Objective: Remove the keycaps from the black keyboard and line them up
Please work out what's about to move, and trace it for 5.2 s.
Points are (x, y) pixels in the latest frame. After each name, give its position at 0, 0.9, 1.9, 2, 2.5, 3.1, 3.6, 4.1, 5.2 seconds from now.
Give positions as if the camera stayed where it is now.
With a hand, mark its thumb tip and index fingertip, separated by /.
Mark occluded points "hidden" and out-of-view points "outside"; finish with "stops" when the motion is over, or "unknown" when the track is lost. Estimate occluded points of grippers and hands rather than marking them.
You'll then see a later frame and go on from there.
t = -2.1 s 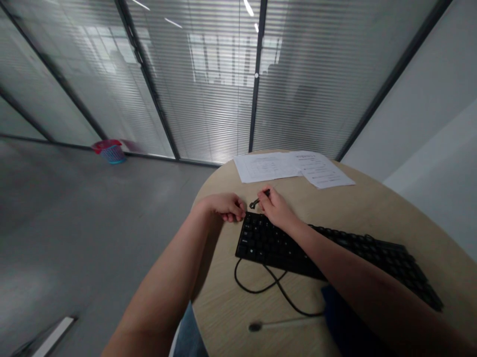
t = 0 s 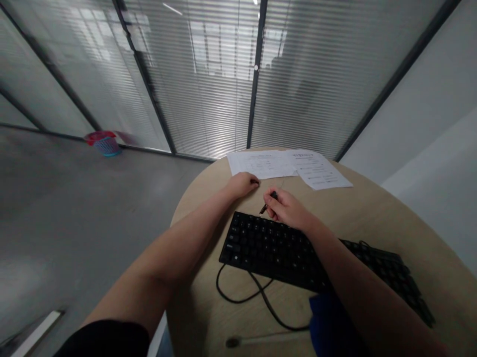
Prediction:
black-handled keycap puller: (271, 197) (258, 208) (261, 204) (261, 204) (258, 209) (272, 192) (269, 194) (276, 190) (294, 180)
left hand: (257, 185)/(258, 183) (241, 221)/(243, 217) (244, 221)/(238, 214) (243, 222)/(238, 214) (243, 221)/(240, 216) (257, 197)/(254, 197) (259, 198)/(260, 195) (256, 193)/(258, 189) (256, 195)/(259, 194)
right hand: (262, 197)/(266, 202) (247, 215)/(250, 217) (251, 207)/(256, 211) (251, 209)/(255, 212) (248, 214)/(252, 216) (264, 190)/(266, 195) (262, 194)/(263, 195) (271, 189)/(269, 191) (291, 177)/(287, 181)

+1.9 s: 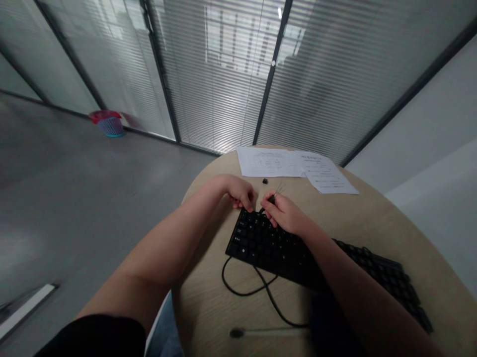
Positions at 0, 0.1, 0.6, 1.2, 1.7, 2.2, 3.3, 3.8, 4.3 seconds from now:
black-handled keycap puller: (271, 200) (271, 201) (267, 205) (283, 190) (280, 191) (287, 188) (306, 180) (310, 180) hidden
black keycap: hidden hidden hidden (269, 193) (268, 191) (268, 188) (263, 186) (271, 181) (273, 183)
left hand: (251, 216)/(245, 208) (250, 216)/(245, 208) (250, 215)/(246, 210) (267, 193)/(263, 193) (268, 194)/(268, 192) (265, 189)/(267, 186) (264, 192)/(266, 191) (267, 183)/(273, 179) (268, 179)/(273, 175)
right hand: (261, 203)/(264, 206) (260, 204)/(263, 208) (257, 209)/(260, 211) (275, 187)/(276, 192) (273, 191)/(273, 192) (282, 186)/(279, 189) (304, 177)/(299, 180) (307, 176)/(301, 178) unknown

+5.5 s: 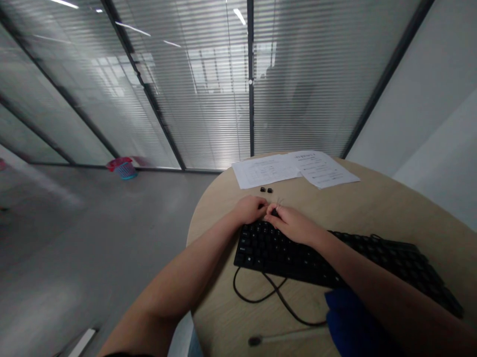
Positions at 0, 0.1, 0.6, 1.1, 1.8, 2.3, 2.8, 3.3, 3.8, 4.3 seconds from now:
black-handled keycap puller: (274, 211) (273, 211) (277, 210) (289, 199) (315, 187) (310, 188) (309, 188) (313, 189) (291, 209) (287, 207)
black keycap: hidden hidden hidden (274, 206) (276, 189) (272, 189) (271, 189) (275, 191) stops
left hand: (268, 209)/(265, 213) (267, 209)/(264, 214) (268, 207)/(265, 212) (272, 207)/(274, 205) (275, 192)/(280, 187) (271, 194)/(277, 187) (269, 194)/(275, 189) (271, 191)/(274, 189) (275, 209)/(274, 215) (276, 209)/(275, 214)
right hand: (266, 216)/(269, 220) (265, 217)/(268, 221) (271, 210)/(273, 213) (283, 196)/(284, 200) (313, 180)/(308, 187) (308, 180)/(302, 187) (307, 183)/(299, 190) (309, 181)/(305, 189) (285, 210)/(286, 215) (280, 207)/(281, 213)

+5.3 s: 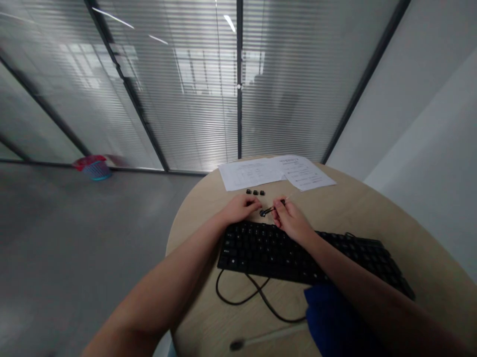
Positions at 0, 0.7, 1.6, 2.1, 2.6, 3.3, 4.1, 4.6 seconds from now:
black-handled keycap puller: (277, 206) (278, 203) (307, 186) (307, 185) (276, 210) (276, 214) (282, 203) (334, 166)
black keycap: (262, 213) (263, 210) (268, 192) stops
black keycap: hidden hidden hidden hidden hidden hidden (267, 213) (273, 189)
left hand: (261, 205)/(259, 212) (257, 213)/(266, 206) (265, 195)/(269, 192) (261, 190)/(265, 187) (262, 213)/(262, 217) (263, 213)/(263, 216) (263, 216)/(268, 213) (273, 193)/(276, 193)
right hand: (274, 199)/(274, 207) (275, 197)/(273, 206) (309, 176)/(303, 186) (308, 174)/(303, 183) (268, 213)/(269, 219) (269, 216)/(270, 221) (277, 200)/(277, 207) (329, 159)/(326, 170)

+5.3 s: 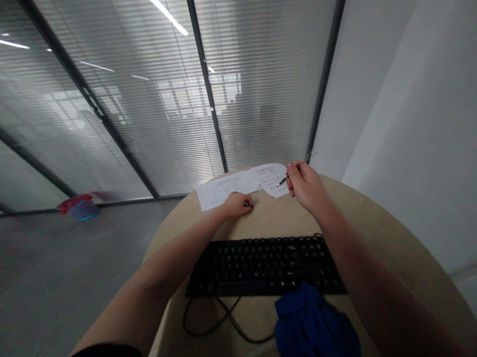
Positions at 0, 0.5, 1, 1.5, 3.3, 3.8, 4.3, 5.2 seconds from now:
black-handled keycap puller: (294, 171) (291, 173) (253, 224) (253, 228) hidden hidden hidden (257, 230)
left hand: (249, 208)/(251, 207) (248, 209)/(252, 203) (245, 229)/(248, 232) (247, 230)/(248, 233) (259, 209)/(260, 207) (255, 209)/(258, 203) (249, 206)/(253, 202) (246, 234)/(247, 238)
right hand: (287, 162)/(287, 175) (284, 165)/(286, 177) (244, 223)/(250, 230) (246, 229)/(250, 236) unknown

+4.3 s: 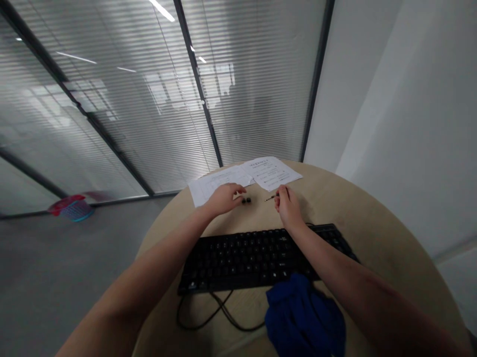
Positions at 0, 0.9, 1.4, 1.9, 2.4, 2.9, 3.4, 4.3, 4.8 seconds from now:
black-handled keycap puller: hidden (248, 224) (251, 223) (254, 213) (268, 193) (300, 166) (298, 167) (257, 221) (257, 225)
black keycap: hidden hidden (240, 236) (240, 225) (239, 210) (253, 199) (253, 198) (250, 200) (250, 200)
left hand: (241, 201)/(245, 197) (239, 228)/(240, 232) (239, 224)/(238, 230) (240, 230)/(243, 227) (237, 214)/(239, 212) (253, 202)/(254, 200) (251, 201)/(253, 195) (245, 240)/(254, 242) (244, 238)/(253, 240)

